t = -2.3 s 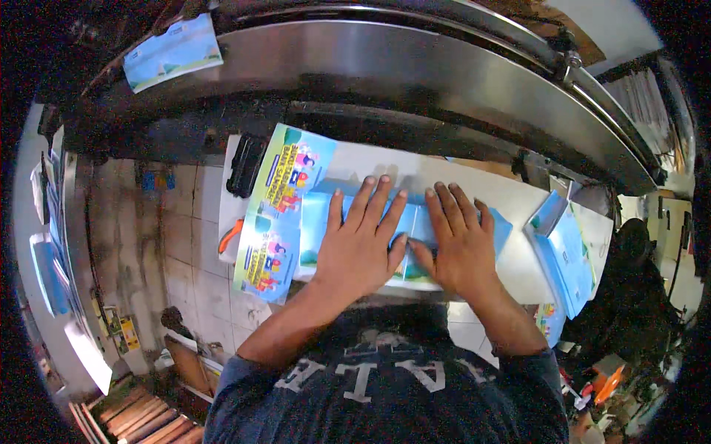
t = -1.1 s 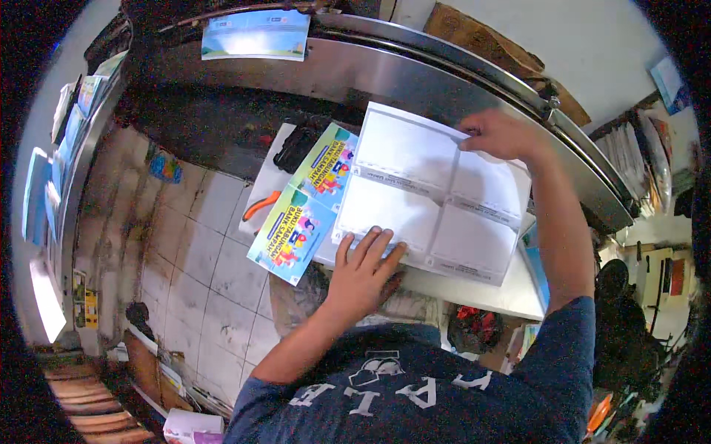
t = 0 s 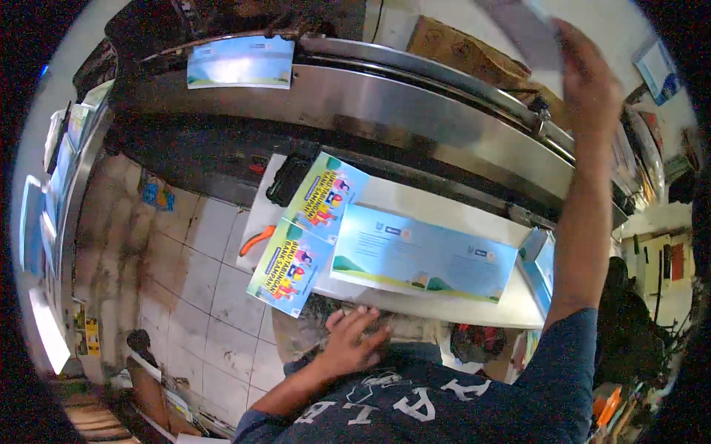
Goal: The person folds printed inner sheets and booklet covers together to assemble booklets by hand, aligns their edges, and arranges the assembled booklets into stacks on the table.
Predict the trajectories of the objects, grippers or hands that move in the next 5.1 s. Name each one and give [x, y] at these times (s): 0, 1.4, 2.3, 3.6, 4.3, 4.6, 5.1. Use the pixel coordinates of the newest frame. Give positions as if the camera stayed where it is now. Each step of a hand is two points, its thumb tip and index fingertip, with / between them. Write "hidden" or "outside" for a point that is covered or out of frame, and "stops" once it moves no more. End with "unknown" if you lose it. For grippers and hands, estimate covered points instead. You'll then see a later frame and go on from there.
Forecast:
blue booklet with white inner sheets: [522, 28] [246, 64] stops
blue booklet with white inner sheets: [422, 253] [422, 248] [486, 6] [434, 94] stops
stack of folded blue booklets: hidden hidden [430, 260] [418, 251] [402, 285] [392, 298] [415, 280]
left hand: [379, 348]/[389, 330] [372, 340]/[373, 321] [365, 338]/[365, 320] [414, 293]/[420, 293] [393, 307]/[396, 300] [395, 326]/[396, 318] [445, 295]/[449, 247]
right hand: [568, 47]/[559, 21] [446, 306]/[444, 266] [548, 51]/[538, 23] [444, 245]/[445, 216] [421, 303]/[422, 254] [416, 318]/[421, 270] [424, 325]/[434, 298]

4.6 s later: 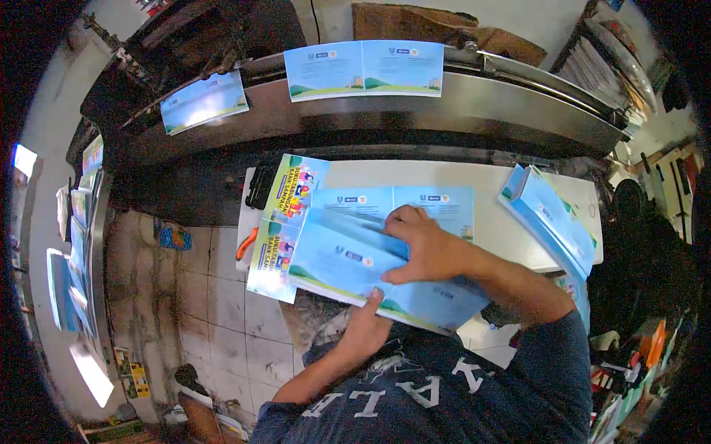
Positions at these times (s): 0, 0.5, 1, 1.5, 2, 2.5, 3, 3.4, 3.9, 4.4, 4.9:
stack of folded blue booklets: [383, 270] [394, 245] [397, 231] [408, 221] [407, 205] [419, 207] [395, 210] [369, 225] stops
blue booklet with white inner sheets: hidden hidden hidden hidden hidden hidden [382, 206] [343, 195] [334, 206] [375, 180] [337, 68]
left hand: [386, 295]/[389, 288] [405, 247]/[405, 202] [417, 221]/[400, 196] [404, 229]/[395, 222] [378, 255]/[375, 239] [354, 207]/[342, 195] [332, 292]/[312, 272] [367, 317]/[364, 303] [381, 308]/[381, 293] [379, 309]/[378, 294] [383, 307]/[382, 289]
right hand: [393, 279]/[389, 233] [402, 285]/[413, 257] [406, 253]/[400, 254] [421, 224]/[420, 206] [440, 190]/[439, 154] [483, 217]/[490, 205] [416, 252]/[405, 205] [429, 231]/[411, 196] [442, 230]/[413, 192] [471, 115]/[469, 104] [404, 112]/[384, 91]

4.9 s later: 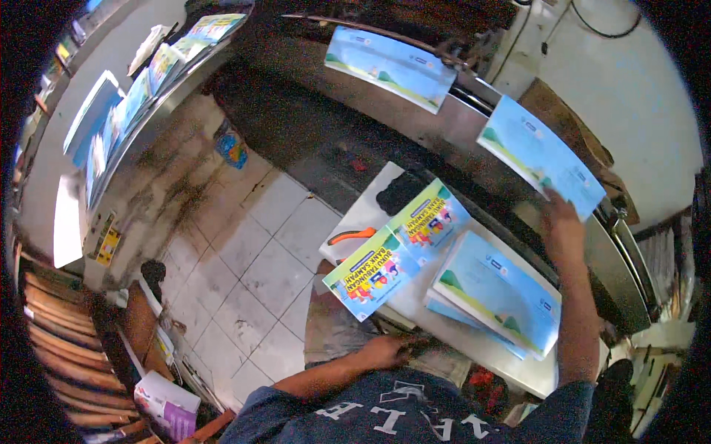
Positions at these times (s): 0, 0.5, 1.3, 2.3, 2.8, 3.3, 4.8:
blue booklet with white inner sheets: [541, 155] [514, 141] [514, 141] [514, 141] [514, 141] hidden hidden
blue booklet with white inner sheets: [500, 291] [501, 291] [550, 100] [388, 66] stops
blue booklet with white inner sheets: hidden hidden [509, 290] [511, 281] [567, 208] [522, 231] [451, 310]
left hand: [410, 356]/[418, 340] [405, 359]/[410, 344] [410, 350]/[413, 337] [409, 353]/[408, 342] [408, 353]/[414, 337] [426, 380]/[436, 348] [370, 314]/[385, 278]
right hand: [547, 222]/[546, 195] [507, 347]/[512, 306] [586, 163]/[579, 136] [556, 289]/[558, 277] [605, 206]/[608, 193] [569, 258]/[574, 246] [514, 296]/[506, 263]

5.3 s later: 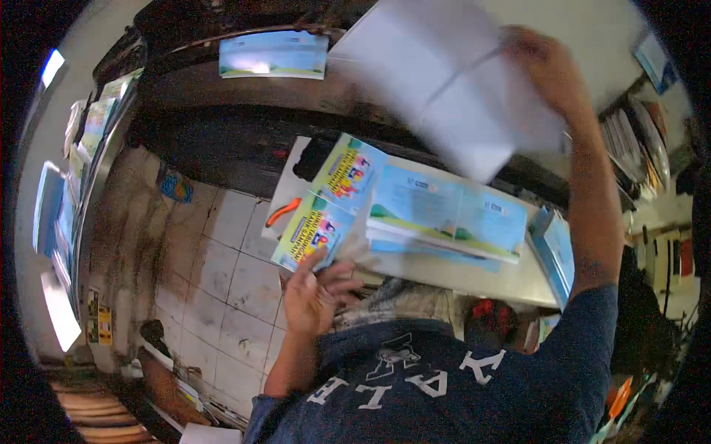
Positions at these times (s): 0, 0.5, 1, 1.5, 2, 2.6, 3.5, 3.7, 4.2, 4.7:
blue booklet with white inner sheets: [444, 83] [419, 72] [419, 72] [419, 72] [419, 72] [419, 72] hidden hidden hidden hidden
blue booklet with white inner sheets: [450, 211] [450, 211] [437, 213] [436, 199] [409, 55] [216, 69] stops
blue booklet with white inner sheets: hidden hidden hidden hidden [457, 214] [444, 206] outside [426, 73] stops
blue booklet with white inner sheets: hidden hidden hidden hidden hidden hidden [451, 212] [451, 212] [437, 206] [434, 193]
left hand: [302, 278]/[318, 247] [382, 317]/[382, 295] [380, 306]/[382, 294] [382, 304]/[386, 292] stops
right hand: [509, 53]/[504, 39] [453, 159]/[448, 131] [458, 272]/[449, 223] [515, 180]/[516, 167] [469, 81]/[457, 63] [471, 251]/[457, 215] [495, 35]/[478, 15] [465, 120]/[448, 101] [467, 254]/[457, 216] [504, 175]/[503, 161]

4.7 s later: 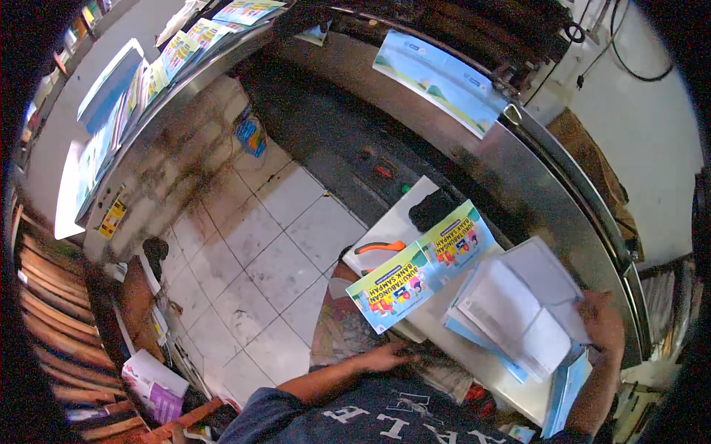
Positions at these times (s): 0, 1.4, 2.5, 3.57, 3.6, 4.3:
blue booklet with white inner sheets: [528, 305] [338, 33] [338, 33] [338, 33] [338, 33] [349, 39]
blue booklet with white inner sheets: hidden [509, 311] [430, 75] stops
blue booklet with white inner sheets: hidden hidden [506, 305] [636, 162] [645, 144] [567, 191]
left hand: [414, 359]/[415, 348] [416, 360]/[416, 348] [422, 357]/[420, 351] [413, 359]/[418, 356] [410, 360]/[417, 358] [330, 37]/[334, 43]
right hand: [578, 312]/[582, 298] [542, 352]/[542, 326] [509, 357]/[529, 316] [651, 220]/[654, 194] [655, 203]/[659, 173] [573, 290]/[584, 263]

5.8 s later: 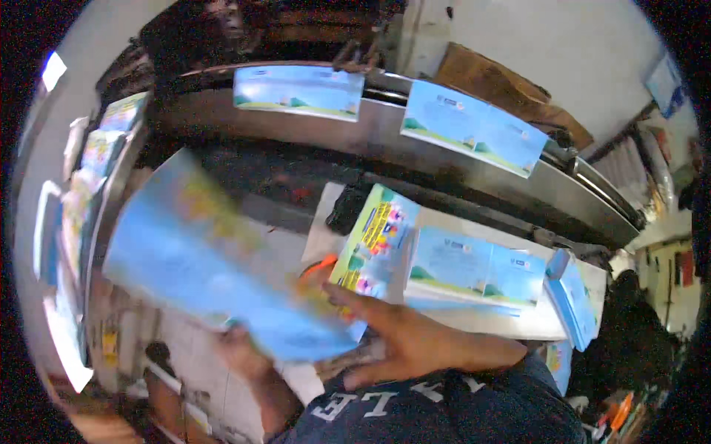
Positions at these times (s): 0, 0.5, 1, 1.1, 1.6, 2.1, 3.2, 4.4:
blue booklet with white inner sheets: [222, 261] [372, 289] [372, 367] [396, 367] [448, 363] [396, 381] [102, 114] [122, 110]
left hand: [219, 318]/[231, 303] [345, 305]/[339, 298] [303, 337]/[289, 300] [314, 380]/[297, 325] [309, 411]/[256, 345] [253, 367]/[243, 311] [250, 338]/[246, 332] [70, 320]/[70, 331]
right hand: [352, 361]/[343, 288] [426, 319]/[421, 302] [445, 352]/[452, 326] [466, 327]/[474, 298] [527, 304]/[521, 274] [509, 309]/[504, 285] [138, 88]/[123, 89] [444, 198]/[445, 173]

